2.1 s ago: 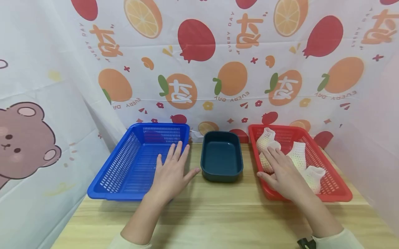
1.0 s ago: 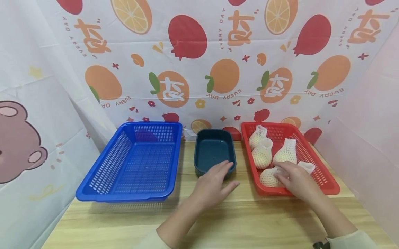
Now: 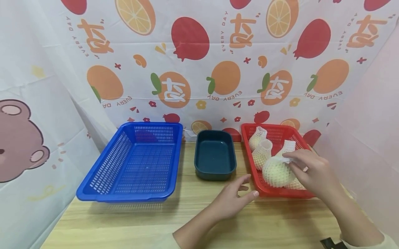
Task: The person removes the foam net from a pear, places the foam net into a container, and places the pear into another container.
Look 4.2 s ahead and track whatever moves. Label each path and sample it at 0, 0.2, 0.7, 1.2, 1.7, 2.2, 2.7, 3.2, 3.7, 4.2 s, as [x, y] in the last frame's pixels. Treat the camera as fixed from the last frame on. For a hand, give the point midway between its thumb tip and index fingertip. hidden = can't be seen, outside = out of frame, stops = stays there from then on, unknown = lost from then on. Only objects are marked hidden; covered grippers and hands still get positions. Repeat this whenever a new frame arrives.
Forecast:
yellow pear: [276, 172] [269, 182] [248, 199] [229, 209] [219, 212] stops
white foam net: [277, 171] [271, 180] [248, 198] [228, 206] [219, 209] stops
left hand: [246, 184] [246, 181] [247, 192] [229, 202] [216, 205] [211, 201] [208, 202] [210, 201] [210, 199] [209, 196]
right hand: [276, 163] [266, 170] [242, 193] [219, 198] [205, 200] [212, 203] [214, 202] [213, 201] [213, 198] [212, 197]

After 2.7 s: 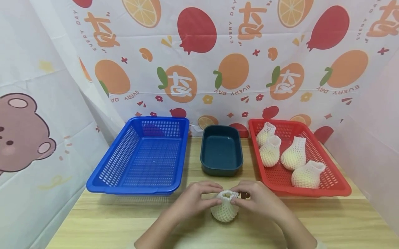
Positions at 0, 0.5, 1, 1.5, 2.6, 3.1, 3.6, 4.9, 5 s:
white foam net: [225, 206] [226, 206] [226, 205] [226, 204] [227, 198] [229, 188] [226, 180] [219, 152] [219, 152]
left hand: [213, 198] [215, 198] [215, 195] [214, 193] [217, 184] [217, 176] [223, 175] [210, 161] [210, 164]
right hand: [219, 199] [218, 197] [219, 194] [217, 193] [214, 185] [208, 189] [206, 187] [220, 150] [220, 149]

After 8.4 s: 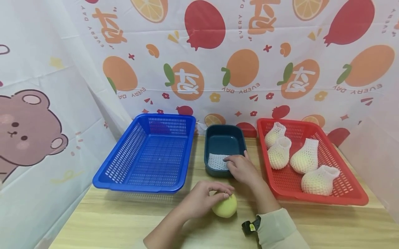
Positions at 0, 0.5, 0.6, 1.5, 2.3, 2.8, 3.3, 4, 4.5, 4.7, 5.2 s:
yellow pear: [225, 205] [215, 191] [210, 188] [200, 171] [190, 160] [161, 161] [167, 167] [169, 176] stops
left hand: [221, 196] [207, 177] [202, 172] [193, 159] [182, 154] [156, 154] [161, 165] [162, 172] stops
right hand: [215, 162] [204, 163] [202, 163] [191, 172] [196, 164] [199, 170] stops

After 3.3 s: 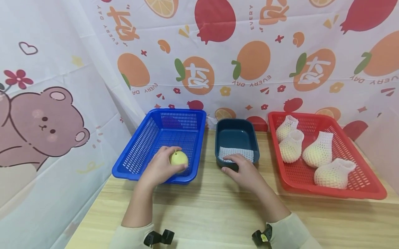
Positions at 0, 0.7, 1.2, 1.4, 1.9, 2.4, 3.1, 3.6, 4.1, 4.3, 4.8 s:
yellow pear: [179, 160] [181, 168] stops
left hand: [173, 158] [174, 164] [172, 164] [172, 164] [173, 164] [173, 161] [199, 154] [229, 162] stops
right hand: [212, 164] [212, 164] [212, 165] [212, 165] [212, 165] [214, 163] [269, 150] [335, 149] [328, 164] [326, 164] [323, 164]

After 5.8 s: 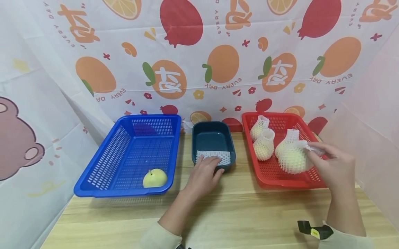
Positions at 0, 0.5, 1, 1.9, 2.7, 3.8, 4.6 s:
yellow pear: [292, 158] [259, 180] [231, 195] [213, 205] stops
white foam net: [295, 156] [261, 178] [232, 192] [214, 201] [211, 202] [213, 193] [212, 168]
left hand: [213, 166] [237, 172] [231, 192] [209, 201] [205, 193] [205, 183] [209, 167]
right hand: [299, 146] [258, 168] [224, 184] [205, 195] [207, 192] [202, 183] [193, 177]

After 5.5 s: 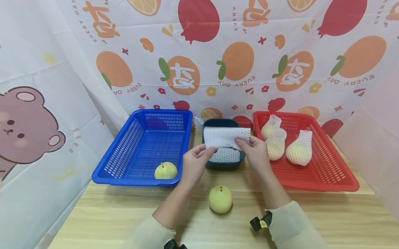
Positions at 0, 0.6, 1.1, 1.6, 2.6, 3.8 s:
yellow pear: [220, 199] [219, 199] [217, 198] [217, 198] [218, 193] [209, 180]
white foam net: [227, 138] [218, 132] [216, 135] [217, 139] [223, 139] [223, 139]
left hand: [203, 146] [216, 194] [216, 196] [216, 196] [212, 183] [203, 175]
right hand: [226, 136] [215, 134] [216, 132] [214, 131] [202, 158] [194, 183]

